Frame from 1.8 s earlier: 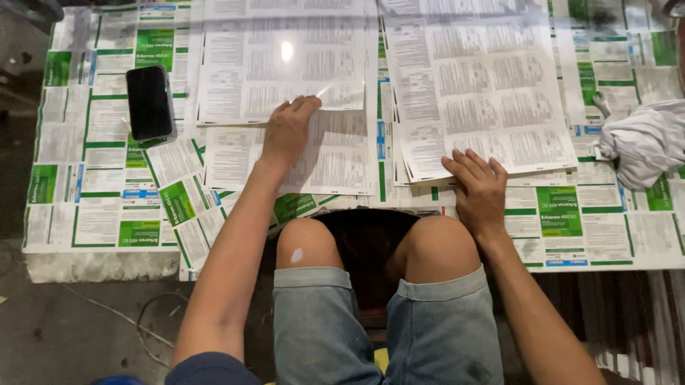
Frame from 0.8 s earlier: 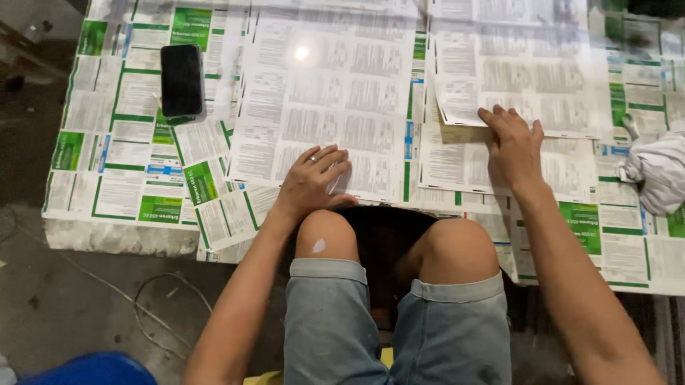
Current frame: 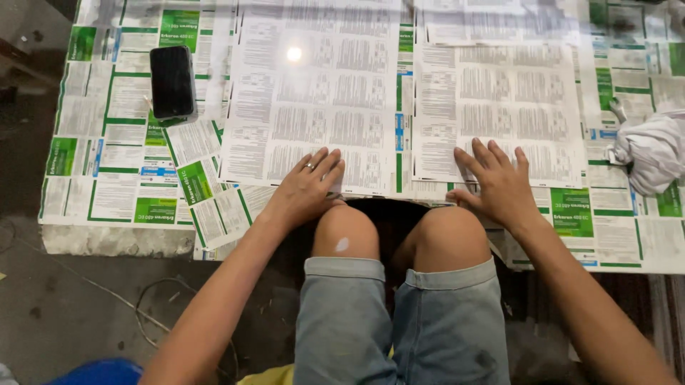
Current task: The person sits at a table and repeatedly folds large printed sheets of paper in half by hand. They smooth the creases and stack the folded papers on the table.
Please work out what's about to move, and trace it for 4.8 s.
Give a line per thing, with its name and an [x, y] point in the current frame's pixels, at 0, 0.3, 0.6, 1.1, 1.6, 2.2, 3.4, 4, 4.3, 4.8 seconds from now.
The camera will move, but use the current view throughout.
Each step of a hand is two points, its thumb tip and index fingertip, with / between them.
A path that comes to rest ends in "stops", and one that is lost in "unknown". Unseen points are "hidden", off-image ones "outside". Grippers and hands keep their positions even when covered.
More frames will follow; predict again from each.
large printed paper sheet: [312, 91] [306, 96] [301, 77] [310, 75] [318, 24] [317, 17] hidden hidden hidden hidden
large printed paper sheet: [498, 98] [500, 93] [494, 76] [528, 87] [514, 70] [498, 78] [492, 16] [492, 16] hidden hidden
large printed paper sheet: hidden hidden [307, 109] [307, 109] [307, 109] [307, 109] [307, 109] [301, 102] [306, 79] [324, 70]
large printed paper sheet: hidden hidden [442, 150] [442, 150] [442, 150] [442, 150] [442, 150] [498, 111] [503, 90] [528, 88]
left hand: [345, 203]/[340, 164] [336, 198]/[333, 173] [308, 141]/[308, 140] [333, 176]/[338, 158] [342, 117]/[347, 104] [339, 160]/[324, 128] [346, 174]/[342, 148] [331, 181]/[334, 171] [309, 121]/[315, 122] [330, 175]/[339, 154]
right hand: [449, 196]/[458, 149] [459, 178]/[458, 147] [484, 142]/[490, 146] [484, 165]/[477, 147] [466, 173]/[458, 153] [477, 163]/[469, 141] [437, 189]/[445, 128] [448, 181]/[450, 147] [489, 154]/[490, 153] [471, 174]/[471, 166]

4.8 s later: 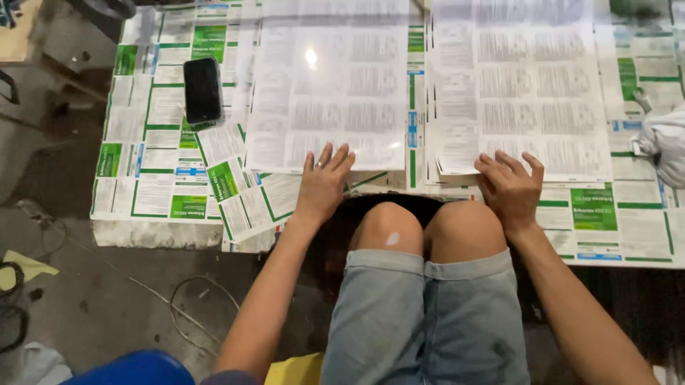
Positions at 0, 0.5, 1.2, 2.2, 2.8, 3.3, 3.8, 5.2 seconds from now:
large printed paper sheet: [330, 77] [332, 44] [339, 29] hidden hidden hidden hidden hidden
large printed paper sheet: [520, 83] [518, 68] [523, 62] [514, 32] hidden hidden hidden hidden
large printed paper sheet: hidden hidden [556, 177] [556, 177] [512, 106] [510, 101] [481, 107] [333, 100]
left hand: [342, 177]/[350, 157] [350, 136]/[354, 116] [355, 131]/[346, 106] [353, 129]/[347, 110] [441, 165]/[424, 150] [450, 154]/[453, 150] [397, 141]/[399, 126] [308, 200]/[313, 184]
right hand: [481, 173]/[480, 165] [490, 175]/[486, 155] [487, 169]/[494, 144] [475, 134]/[490, 96] [617, 161]/[619, 163] [603, 165]/[615, 162] [603, 154]/[582, 163] [512, 220]/[521, 181]

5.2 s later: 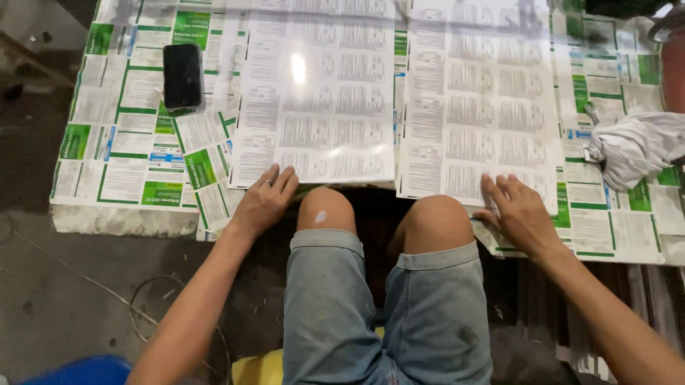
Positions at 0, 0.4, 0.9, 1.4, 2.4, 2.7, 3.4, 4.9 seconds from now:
large printed paper sheet: [316, 91] [313, 67] [310, 58] [305, 38] hidden hidden hidden hidden
large printed paper sheet: [479, 102] [476, 91] [462, 83] [483, 63] [455, 46] [466, 20] [466, 20] hidden
large printed paper sheet: hidden hidden hidden hidden [420, 100] [420, 100] [478, 101] [305, 78]
left hand: [286, 191]/[292, 175] [271, 150]/[279, 132] [289, 140]/[296, 125] [293, 106]/[283, 84] [297, 107]/[283, 91] [300, 108]/[287, 94] [410, 166]/[399, 169] [221, 154]/[197, 135]
right hand: [477, 214]/[486, 178] [498, 190]/[497, 178] [496, 186]/[482, 167] [555, 154]/[544, 131] [462, 120]/[465, 96] [436, 174]/[439, 117] [435, 194]/[432, 164] [472, 189]/[481, 156]

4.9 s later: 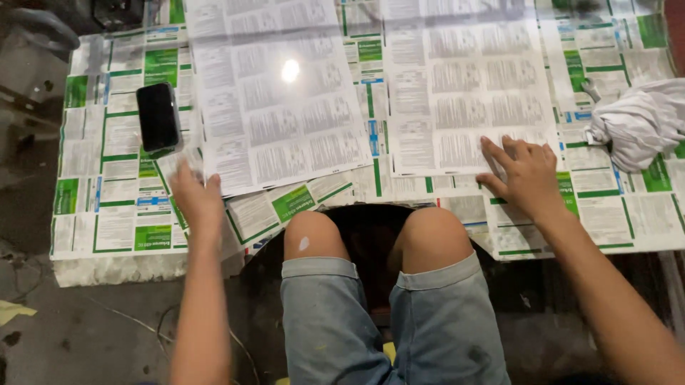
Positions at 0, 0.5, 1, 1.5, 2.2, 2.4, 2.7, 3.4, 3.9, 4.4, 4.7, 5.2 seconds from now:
large printed paper sheet: [276, 91] [273, 89] [260, 83] [256, 71] [280, 64] [282, 54] [280, 38] [281, 14] hidden hidden hidden hidden
large printed paper sheet: [469, 83] [456, 85] [445, 80] [452, 59] [463, 60] [459, 62] [449, 61] [431, 33] [426, 10] outside stops
large printed paper sheet: hidden hidden [308, 145] [308, 145] [308, 145] [308, 145] [308, 145] [308, 145] [308, 145] [261, 92] [256, 93] [264, 105]
large printed paper sheet: hidden hidden hidden hidden hidden hidden hidden [451, 104] [451, 104] [451, 104] [470, 93] [476, 109]
left hand: [215, 175]/[190, 160] [288, 181]/[290, 163] [273, 155]/[271, 147] [243, 146]/[241, 121] [293, 150]/[298, 130] [292, 135]/[298, 115] [297, 106]/[297, 87] [315, 196]/[305, 160] [309, 187]/[307, 161] [302, 183]/[306, 166] [311, 190]/[306, 160] [303, 199]/[302, 192]
right hand: [479, 179]/[485, 142] [480, 180]/[481, 145] [472, 185]/[473, 145] [496, 148]/[504, 144] [488, 165]/[480, 143] [481, 171]/[473, 146] [485, 181]/[475, 153] [467, 137]/[463, 111] [450, 110]/[458, 81] [442, 186]/[449, 132] [455, 192]/[460, 150] [465, 215]/[458, 181]

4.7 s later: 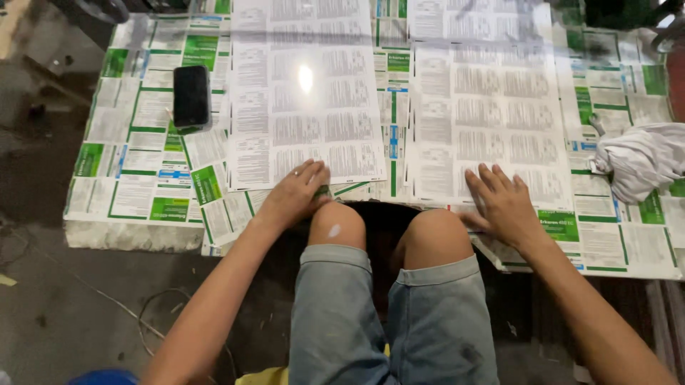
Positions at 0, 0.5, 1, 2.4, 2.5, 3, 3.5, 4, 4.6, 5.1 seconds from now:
large printed paper sheet: [306, 94] [306, 107] [303, 106] [316, 68] [316, 63] [320, 48] hidden hidden hidden hidden
large printed paper sheet: [490, 120] [496, 135] [504, 103] [491, 102] [489, 102] [486, 91] [469, 63] [473, 36] [473, 36] hidden
large printed paper sheet: hidden hidden hidden [334, 178] [334, 178] [334, 178] [334, 178] [315, 115] [309, 109] [306, 90]
large printed paper sheet: hidden hidden hidden [457, 198] [457, 198] [457, 198] [457, 198] [457, 198] [497, 119] [512, 100]
left hand: [326, 196]/[326, 167] [316, 204]/[316, 197] [312, 195]/[316, 188] [327, 145]/[335, 126] [328, 135]/[335, 117] [334, 149]/[329, 128] [335, 146]/[327, 126] [339, 153]/[336, 146] [331, 196]/[334, 192] [310, 152]/[313, 144]
right hand: [462, 213]/[470, 173] [471, 235]/[467, 202] [511, 173]/[531, 171] [494, 199]/[491, 175] [496, 200]/[493, 176] [496, 176]/[489, 155] [467, 148]/[478, 121] [456, 149]/[473, 113] [496, 201]/[486, 190] [532, 170]/[527, 161]

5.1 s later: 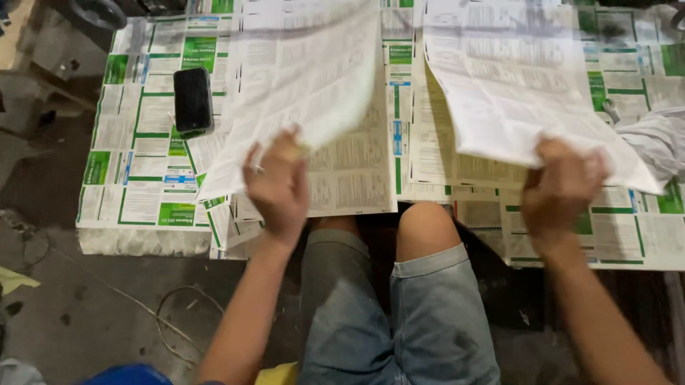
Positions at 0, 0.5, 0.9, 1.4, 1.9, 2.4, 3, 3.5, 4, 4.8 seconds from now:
large printed paper sheet: [300, 86] [304, 82] [307, 61] [308, 35] [311, 22] hidden hidden hidden hidden hidden
large printed paper sheet: [519, 91] [504, 98] [501, 93] [490, 84] [472, 57] [457, 27] [465, 16] [465, 16] hidden hidden
large printed paper sheet: [342, 176] [342, 176] [342, 176] [342, 176] [342, 176] [342, 176] [299, 121] [283, 113] [283, 108] [292, 111]
large printed paper sheet: [460, 171] [460, 171] [460, 171] [460, 171] [460, 171] [460, 171] [460, 171] [486, 120] [490, 126] [500, 115]
left hand: [307, 151]/[309, 142] [323, 172]/[326, 165] [333, 142]/[333, 132] [337, 122]/[327, 92] [337, 126]/[325, 106] [337, 123]/[325, 103] [342, 222]/[337, 193] [328, 194]/[326, 190] [324, 188]/[328, 177] [328, 187]/[332, 177]
right hand: [544, 163]/[538, 154] [495, 192]/[485, 171] [496, 191]/[490, 169] [495, 191]/[489, 168] [463, 171]/[482, 136] [455, 131]/[476, 96] [465, 203]/[481, 157] [469, 236]/[485, 190] [473, 236]/[484, 209] [499, 187]/[529, 189]

